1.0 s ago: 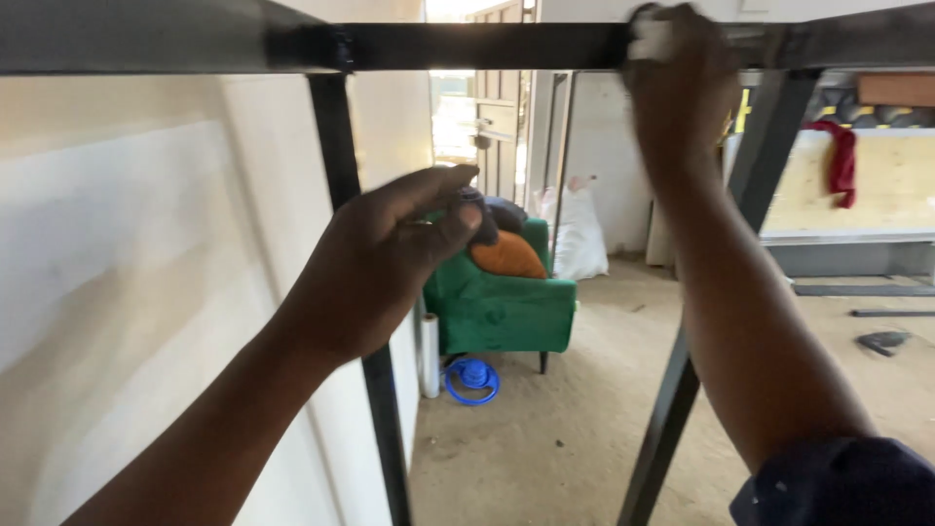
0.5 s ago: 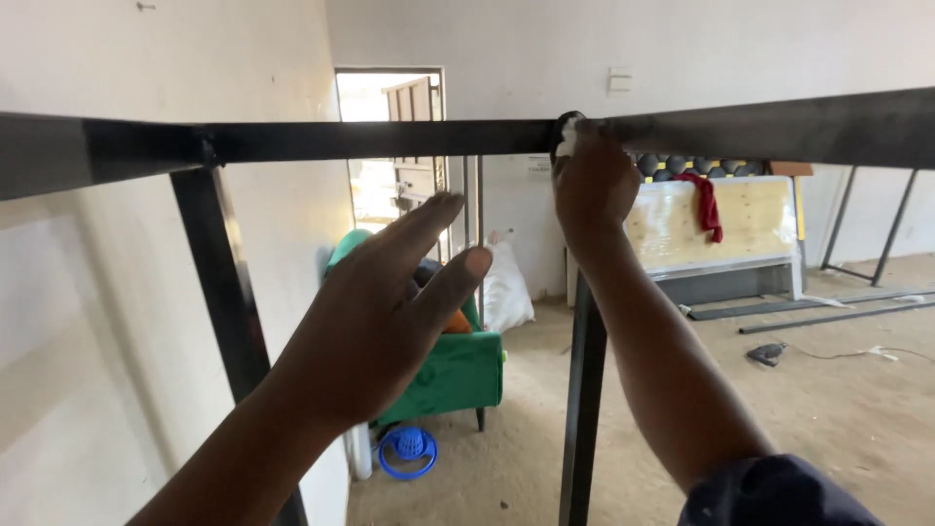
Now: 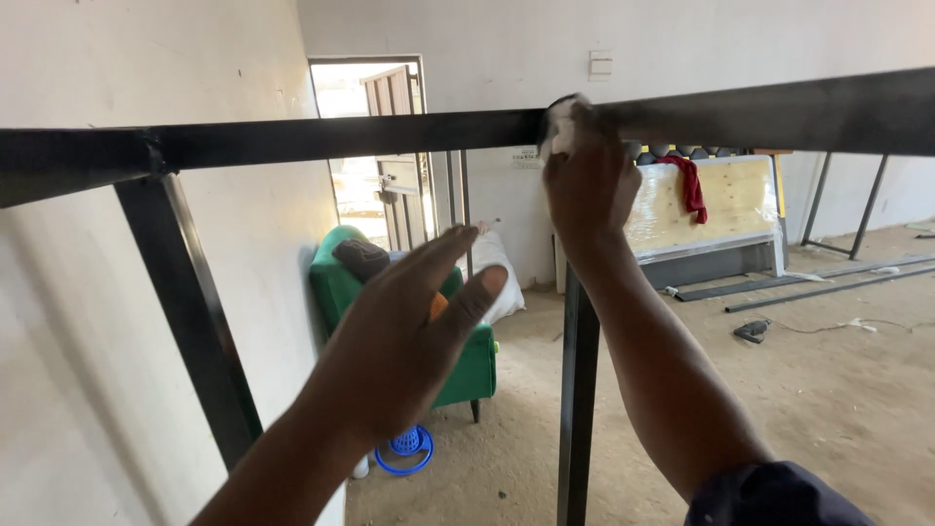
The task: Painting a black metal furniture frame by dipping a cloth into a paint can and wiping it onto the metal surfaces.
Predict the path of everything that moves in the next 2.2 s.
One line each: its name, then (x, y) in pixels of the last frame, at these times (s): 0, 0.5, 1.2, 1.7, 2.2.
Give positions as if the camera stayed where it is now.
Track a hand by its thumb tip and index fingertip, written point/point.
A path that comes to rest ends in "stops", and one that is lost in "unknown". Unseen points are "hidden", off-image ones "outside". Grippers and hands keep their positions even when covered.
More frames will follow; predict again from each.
white cloth stained with black paint: (562, 124) (557, 162) (536, 191) (537, 201) (552, 167)
left hand: (498, 276)/(475, 228) (462, 270)/(446, 238) (531, 264)/(516, 235) (547, 269)/(530, 244) (551, 274)/(535, 252)
right hand: (569, 153)/(567, 120) (562, 143)/(575, 145) (558, 188)/(543, 169) (545, 196)/(531, 197) (541, 176)/(546, 165)

